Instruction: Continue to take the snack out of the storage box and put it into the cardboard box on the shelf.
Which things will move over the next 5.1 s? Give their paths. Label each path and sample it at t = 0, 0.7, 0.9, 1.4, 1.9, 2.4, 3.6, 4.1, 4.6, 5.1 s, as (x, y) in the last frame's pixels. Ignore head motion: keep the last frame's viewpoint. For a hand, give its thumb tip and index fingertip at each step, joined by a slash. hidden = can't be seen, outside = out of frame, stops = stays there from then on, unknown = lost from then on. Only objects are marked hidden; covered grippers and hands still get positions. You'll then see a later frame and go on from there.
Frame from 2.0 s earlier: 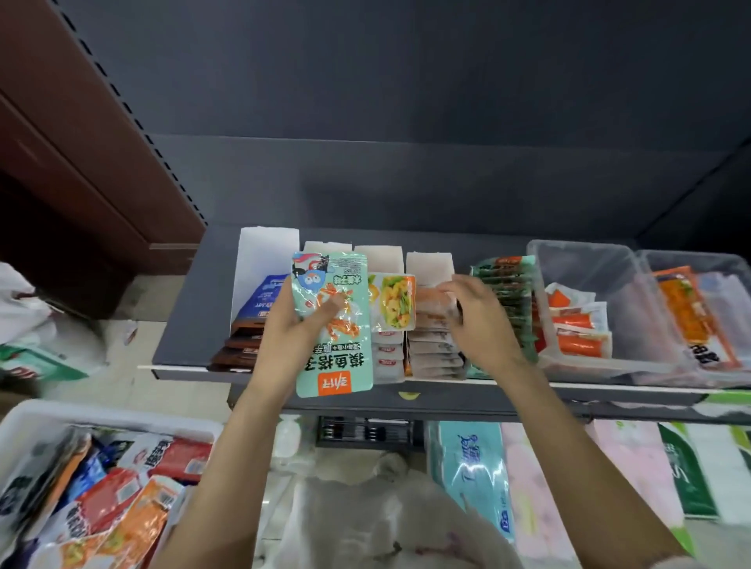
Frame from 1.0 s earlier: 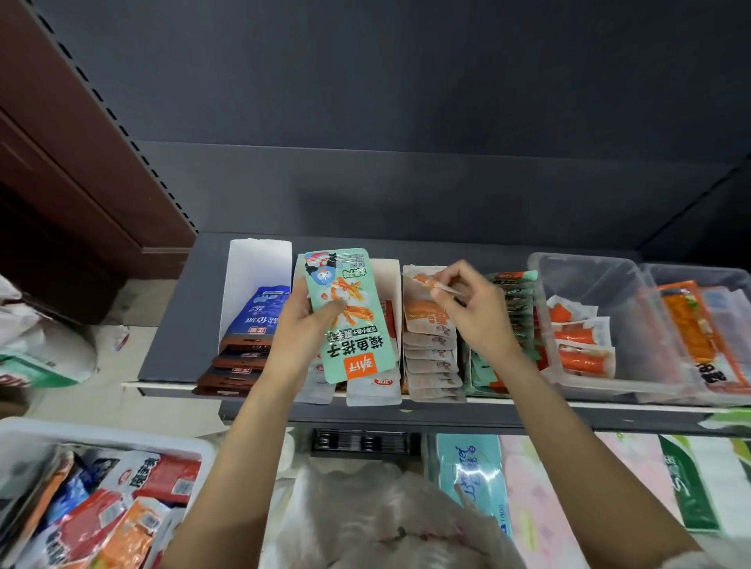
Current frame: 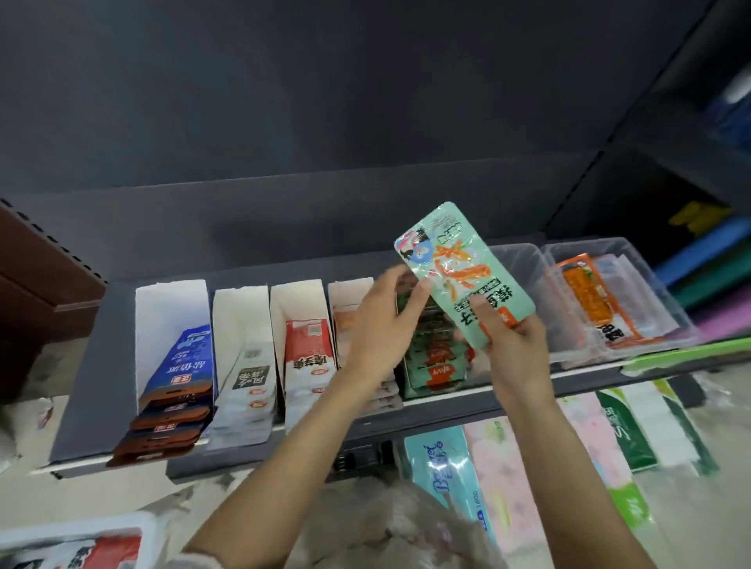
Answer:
mint green snack packet: (464, 273) (430, 290) (425, 287) (435, 284) hidden hidden hidden hidden hidden hidden
left hand: (427, 281)/(418, 268) (420, 303)/(420, 298) (418, 302)/(419, 295) (344, 328)/(354, 328) outside outside outside outside outside outside
right hand: (474, 297)/(477, 285) (438, 271)/(417, 269) (434, 275)/(427, 267) (424, 314)/(405, 289) outside outside outside outside outside outside

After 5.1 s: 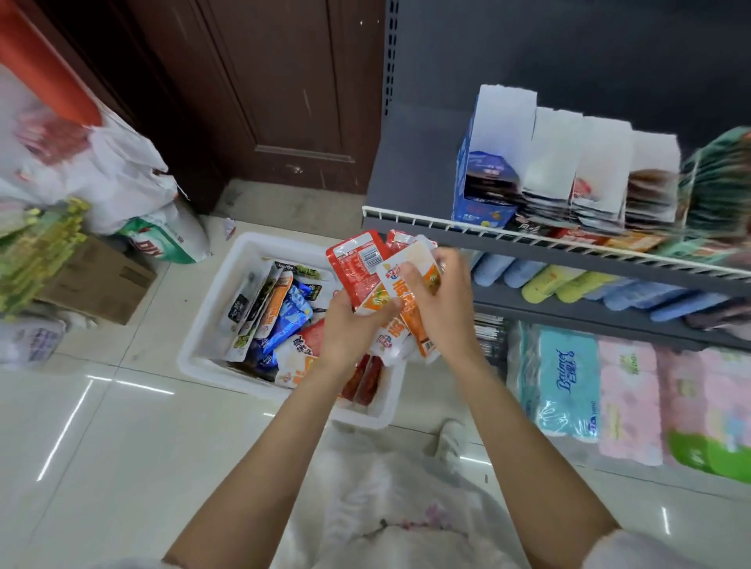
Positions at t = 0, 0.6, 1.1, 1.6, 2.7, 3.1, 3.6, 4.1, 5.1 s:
orange and white snack packet: (413, 291) (638, 256) (750, 189) (685, 127) (691, 134) (693, 136) hidden hidden hidden
orange and white snack packet: (378, 307) (558, 254) (604, 182) (615, 119) outside outside (664, 138) (714, 106) hidden
red and white snack packet: (361, 272) (564, 231) (621, 141) (620, 78) (658, 122) (665, 120) (667, 123) (669, 138) (637, 117)
red and white snack packet: (399, 243) (521, 209) (576, 137) (623, 138) (602, 117) (617, 112) (623, 117) (632, 124) (594, 184)
left hand: (400, 301)/(391, 287) (545, 263)/(522, 241) (595, 186)/(559, 159) (612, 111)/(586, 100) (601, 117)/(591, 110) (614, 111)/(595, 107) (619, 115)/(603, 108) (612, 136)/(619, 133) (613, 175)/(607, 140)
right hand: (405, 263)/(425, 252) (640, 249)/(620, 235) (746, 199)/outside (708, 122)/(689, 123) outside outside (691, 121)/(676, 126) (656, 159)/(669, 124) (638, 120)/(636, 112)

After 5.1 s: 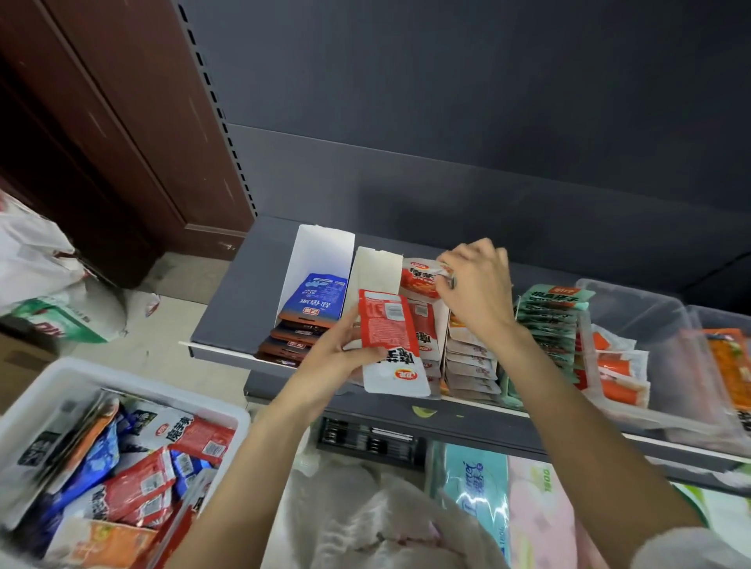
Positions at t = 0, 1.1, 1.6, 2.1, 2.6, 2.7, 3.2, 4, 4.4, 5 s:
red and white snack packet: (391, 341) (422, 311) (418, 324) stops
orange and white snack packet: (103, 543) (103, 543) (103, 543) (103, 543) (103, 543) (103, 543) (117, 510) (18, 504) outside (357, 543)
red and white snack packet: (127, 487) (127, 487) (127, 487) (127, 487) (127, 487) (127, 487) (99, 507) (59, 427) (13, 512) (238, 535)
blue snack packet: (82, 469) (82, 469) (82, 469) (82, 469) (82, 469) (82, 469) (83, 442) outside outside outside
orange and white snack packet: (84, 443) (84, 443) (84, 443) (84, 443) (84, 443) (84, 443) (83, 428) outside outside (193, 465)
left hand: (388, 346)/(387, 304) (408, 341)/(407, 328) (311, 373)/(309, 391) (52, 546)/(48, 517) (63, 496)/(53, 452) (74, 499)/(66, 447) (62, 463)/(73, 445) outside outside/(6, 536) (213, 513)/(211, 527)
right hand: (443, 272)/(442, 263) (451, 285)/(451, 283) (399, 380)/(384, 368) (165, 528)/(151, 498) (89, 539)/(120, 461) (89, 536)/(123, 470) (112, 490)/(137, 469) (29, 475)/(54, 452) outside/(14, 531) (368, 505)/(387, 467)

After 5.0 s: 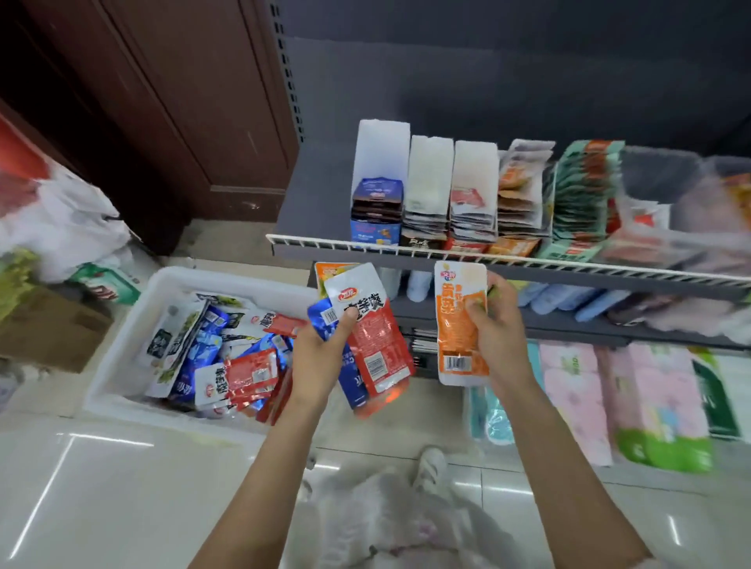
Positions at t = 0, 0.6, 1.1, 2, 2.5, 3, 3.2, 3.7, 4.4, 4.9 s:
orange and white snack packet: (461, 323) (627, 258) (570, 134) (540, 128) (540, 128) (540, 128) (540, 128) (540, 128) hidden hidden
red and white snack packet: (370, 328) (496, 258) (484, 192) (489, 179) (526, 163) (494, 139) (499, 142) (479, 188) stops
blue snack packet: (340, 355) (477, 278) (467, 211) (470, 203) (450, 194) (432, 196) (433, 191) (440, 197) (465, 140) (380, 172)
orange and white snack packet: (331, 277) (468, 200) (453, 141) (454, 133) (424, 139) (405, 132) (405, 127) (407, 134) (375, 206) (302, 178)
left hand: (353, 307)/(354, 314) (494, 228)/(495, 231) (476, 159)/(476, 165) (479, 150)/(475, 149) (432, 142)/(433, 153) (418, 141)/(413, 145) (419, 137)/(412, 140) (423, 141)/(418, 146) (363, 181)/(371, 183) (312, 178)/(302, 163)
right hand: (465, 301)/(476, 272) (646, 235)/(602, 220) (577, 134)/(574, 122) (500, 161)/(502, 135) (534, 156)/(526, 145) (496, 122)/(495, 120) (503, 126)/(506, 122) (494, 182)/(485, 139) (495, 140)/(494, 122) (399, 141)/(398, 133)

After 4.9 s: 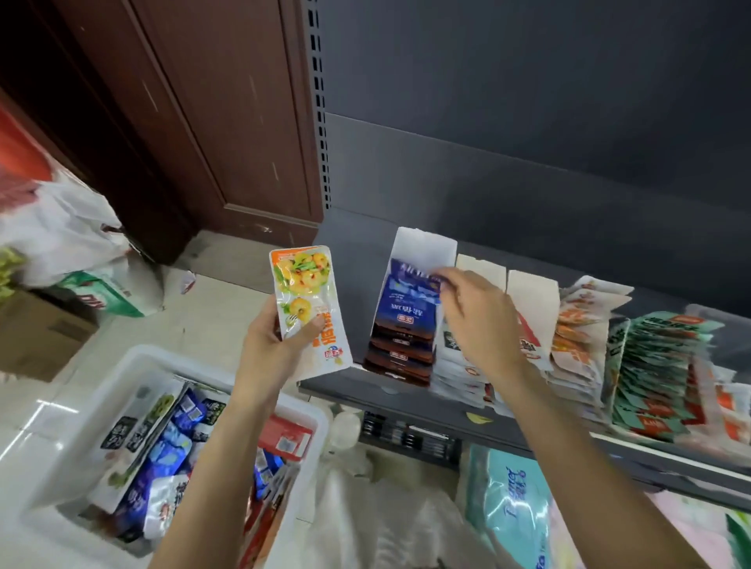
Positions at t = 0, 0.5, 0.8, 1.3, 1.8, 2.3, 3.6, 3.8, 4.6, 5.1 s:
orange and white snack packet: (311, 310) (427, 296) (603, 380) outside (594, 291) (598, 297) hidden hidden hidden hidden
white and black seaweed packet: hidden hidden hidden hidden hidden hidden hidden hidden (198, 418) (135, 473)
white and black seaweed packet: hidden hidden hidden hidden hidden hidden hidden hidden (157, 414) (115, 424)
left hand: (323, 317)/(314, 294) (411, 304)/(417, 286) (613, 387)/(619, 351) (586, 310)/(597, 261) (580, 325)/(594, 320) (588, 319)/(600, 316) (149, 535)/(138, 501) (111, 490)/(105, 457) (142, 461)/(168, 417) (102, 465)/(109, 433)
right hand: (439, 280)/(439, 264) (460, 319)/(481, 264) (602, 388)/(614, 372) outside (627, 284)/(621, 278) (641, 286)/(624, 284) (246, 514)/(229, 498) (189, 494)/(195, 454) (199, 498)/(206, 458) (181, 483)/(192, 454)

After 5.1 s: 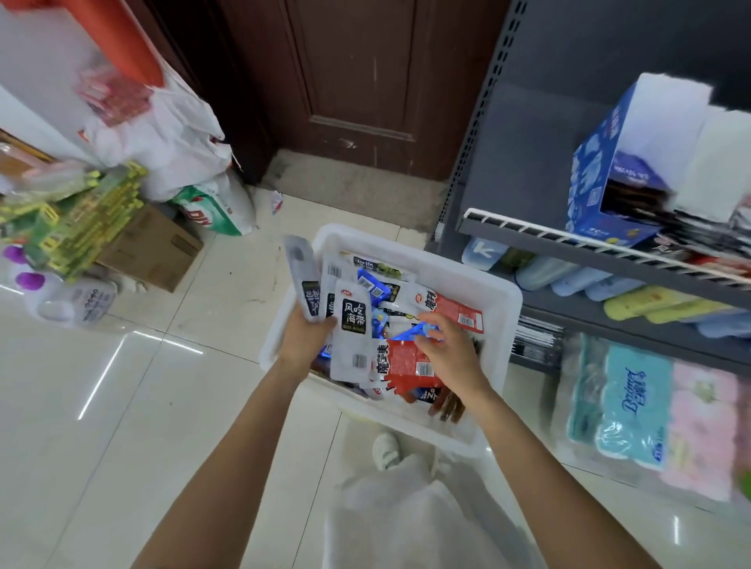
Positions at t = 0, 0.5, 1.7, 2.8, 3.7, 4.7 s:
white and black seaweed packet: (352, 332) (459, 314) outside outside hidden hidden
white and black seaweed packet: (336, 287) (393, 298) outside outside outside hidden
white and black seaweed packet: (305, 279) (347, 286) outside outside outside outside
left hand: (333, 321)/(330, 296) (376, 319)/(377, 303) (743, 224)/(725, 175) outside/(725, 95) outside outside/(745, 195)
right hand: (414, 334)/(413, 313) (465, 319)/(490, 289) outside outside outside outside

